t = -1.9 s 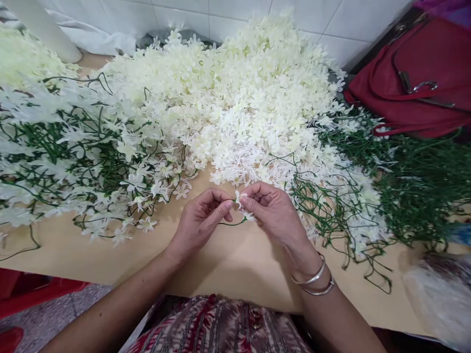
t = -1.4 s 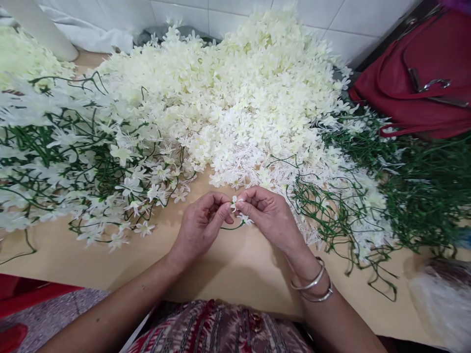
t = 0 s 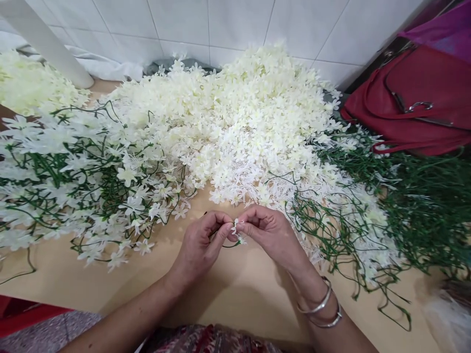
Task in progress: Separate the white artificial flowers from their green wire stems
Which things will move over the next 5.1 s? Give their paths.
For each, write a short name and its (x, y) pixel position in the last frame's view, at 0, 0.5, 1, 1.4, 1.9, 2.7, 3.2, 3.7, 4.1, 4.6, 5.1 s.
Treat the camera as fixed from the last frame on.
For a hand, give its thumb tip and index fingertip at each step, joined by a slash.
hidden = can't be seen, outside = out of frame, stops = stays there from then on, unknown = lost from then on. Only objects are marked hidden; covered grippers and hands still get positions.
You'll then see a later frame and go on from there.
green wire stem: hidden hidden (300, 184) (324, 188) (331, 204) (242, 240) (233, 243) stops
white artificial flower: hidden hidden hidden hidden hidden hidden hidden (235, 195) (246, 193) (262, 201) (268, 203)
left hand: (231, 224)/(231, 229) (226, 221)/(225, 222) (213, 220)/(221, 210) (238, 230)/(250, 226) (237, 225)/(245, 221) (243, 235)/(253, 234) (230, 217)/(236, 210) (226, 194)/(229, 191) (244, 193)/(237, 194) (261, 207)/(252, 205) (267, 211)/(260, 211)
right hand: (234, 224)/(239, 227) (233, 223)/(235, 215) (306, 176)/(300, 175) (332, 167)/(334, 169) (328, 191)/(319, 198) (256, 195)/(253, 193) (290, 192)/(283, 190) (264, 205)/(258, 204) (271, 205)/(265, 202) (263, 210)/(271, 198) (264, 210)/(265, 192)

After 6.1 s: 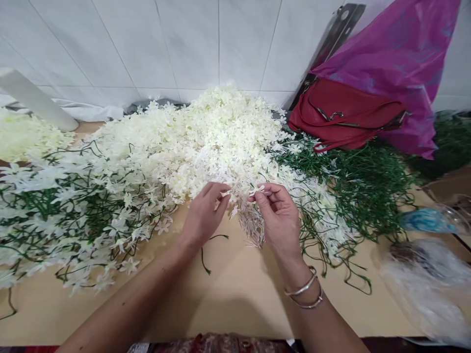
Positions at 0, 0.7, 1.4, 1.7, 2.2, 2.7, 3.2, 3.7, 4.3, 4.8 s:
green wire stem: (205, 242) (205, 242) (205, 242) (205, 242) (205, 242) (216, 230) (220, 235) (208, 239) (203, 243) (204, 246)
white artificial flower: (255, 191) (249, 185) (238, 183) (242, 196) (239, 207) (243, 203) (243, 203) (235, 211) (228, 223) (223, 227)
left hand: (227, 196)/(230, 193) (225, 201)/(232, 196) (220, 231)/(218, 235) (222, 230)/(221, 232) (221, 228)/(221, 228) (221, 227)/(219, 230) (220, 230)/(219, 234) (218, 224)/(219, 219) (216, 221)/(217, 225) (216, 224)/(219, 229)
right hand: (255, 192)/(259, 190) (248, 187)/(251, 185) (235, 183)/(242, 181) (239, 199)/(245, 196) (235, 206)/(239, 206) (241, 202)/(243, 203) (241, 203)/(244, 203) (233, 210)/(235, 210) (225, 220)/(226, 221) (220, 224)/(223, 225)

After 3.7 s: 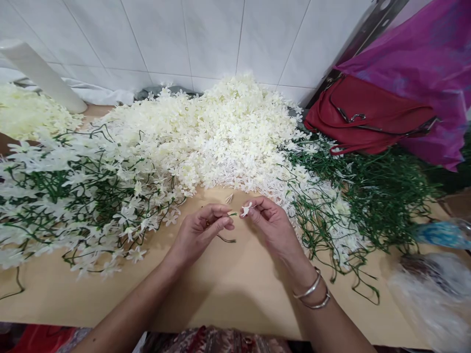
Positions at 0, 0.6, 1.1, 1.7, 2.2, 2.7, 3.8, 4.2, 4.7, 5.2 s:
green wire stem: (222, 236) (216, 242) (216, 244) (217, 241) (218, 244) (217, 239) (202, 261) stops
white artificial flower: (246, 209) (237, 221) (231, 224) (231, 220) (232, 223) (228, 224) (232, 244) stops
white artificial flower: hidden hidden hidden hidden hidden hidden hidden (232, 187) (236, 206) (240, 207)
left hand: (228, 221)/(228, 216) (227, 219)/(226, 222) (226, 221)/(227, 227) (227, 219)/(228, 224) (226, 220)/(229, 225) (226, 220)/(227, 226) (231, 183)/(235, 183) (231, 186)/(229, 190) (237, 202)/(234, 208) (235, 209)/(236, 211)
right hand: (245, 208)/(246, 208) (235, 218)/(236, 219) (230, 221)/(232, 222) (229, 218)/(231, 218) (231, 220)/(234, 221) (228, 220)/(230, 223) (257, 194)/(254, 194) (254, 199)/(255, 199) (243, 208)/(246, 210) (241, 209)/(242, 199)

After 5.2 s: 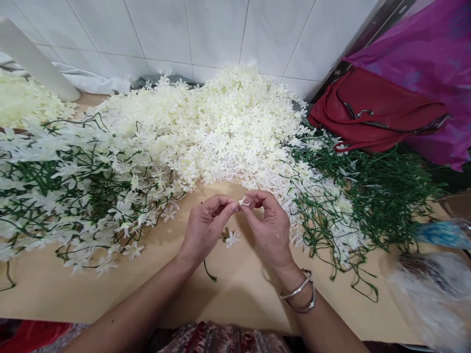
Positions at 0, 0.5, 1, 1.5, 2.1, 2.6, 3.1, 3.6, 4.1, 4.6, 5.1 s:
green wire stem: (205, 262) (205, 262) (218, 243) (223, 237) (218, 239) (217, 241) (219, 243) (221, 245) (222, 243) (219, 243) (220, 249)
white artificial flower: (233, 238) (233, 238) (233, 238) (240, 233) (240, 247) (239, 251) (240, 254) (241, 252) (239, 253) (234, 256) (234, 255)
white artificial flower: (241, 203) (244, 202) (252, 198) (249, 203) (239, 215) (232, 217) (228, 220) (231, 219) (237, 219) (234, 220) (235, 217)
left hand: (237, 204)/(238, 207) (225, 212)/(227, 208) (222, 286)/(225, 278) (220, 247)/(224, 247) (226, 213)/(225, 216) (228, 217)/(229, 221) (227, 219)/(227, 224) (227, 218)/(228, 221) (229, 220)/(231, 221) (228, 220)/(229, 225) (229, 216)/(229, 220)
right hand: (243, 205)/(245, 194) (244, 202)/(245, 202) (249, 199)/(256, 200) (246, 205)/(252, 201) (237, 215)/(239, 211) (231, 216)/(236, 217) (228, 218)/(231, 221) (230, 218)/(234, 215) (234, 220)/(238, 217) (231, 219)/(236, 221) (232, 219)/(235, 209)

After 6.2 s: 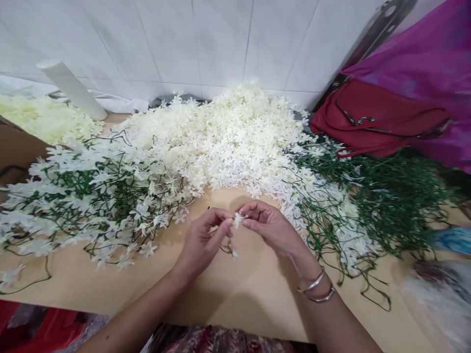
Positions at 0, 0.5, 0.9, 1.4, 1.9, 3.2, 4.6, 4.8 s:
green wire stem: hidden hidden hidden (249, 193) (227, 212) (220, 207) (220, 197) (220, 197)
left hand: (228, 218)/(229, 220) (183, 217)/(174, 193) (235, 222)/(246, 214) (230, 212)/(232, 200) (226, 207)/(228, 203) (219, 210)/(222, 204) (218, 176)/(220, 175) (213, 174)/(218, 172)
right hand: (240, 221)/(241, 213) (258, 203)/(258, 203) (286, 177)/(283, 180) (252, 193)/(255, 190) (242, 200)/(242, 197) (250, 197)/(252, 196) stops

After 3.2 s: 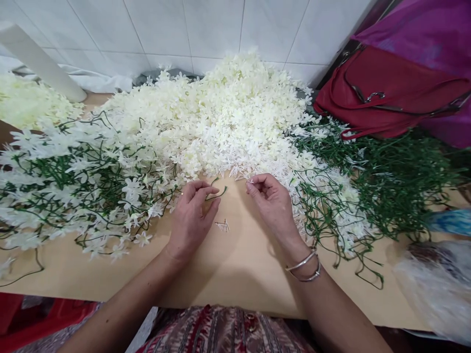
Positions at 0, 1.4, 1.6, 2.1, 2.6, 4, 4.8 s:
green wire stem: (214, 195) (214, 184) (214, 184) (214, 184) (214, 184) (218, 187) (233, 186)
white artificial flower: hidden hidden (208, 160) (227, 186) (236, 190) (244, 188) (247, 187)
small white stamen pin: (250, 181) (255, 181) (254, 181) (246, 187) (240, 190) (251, 188) (253, 187)
left hand: (216, 199)/(218, 192) (213, 163)/(216, 162) (207, 160)/(213, 159) (230, 186)/(226, 196) (234, 193)/(237, 202) (216, 190)/(222, 185) (229, 189)/(229, 187)
right hand: (247, 184)/(249, 183) (248, 180)/(249, 179) (248, 181)/(248, 180) (241, 188)/(245, 186) (239, 191)/(239, 192) (243, 187)/(248, 188) (245, 187)/(248, 187)

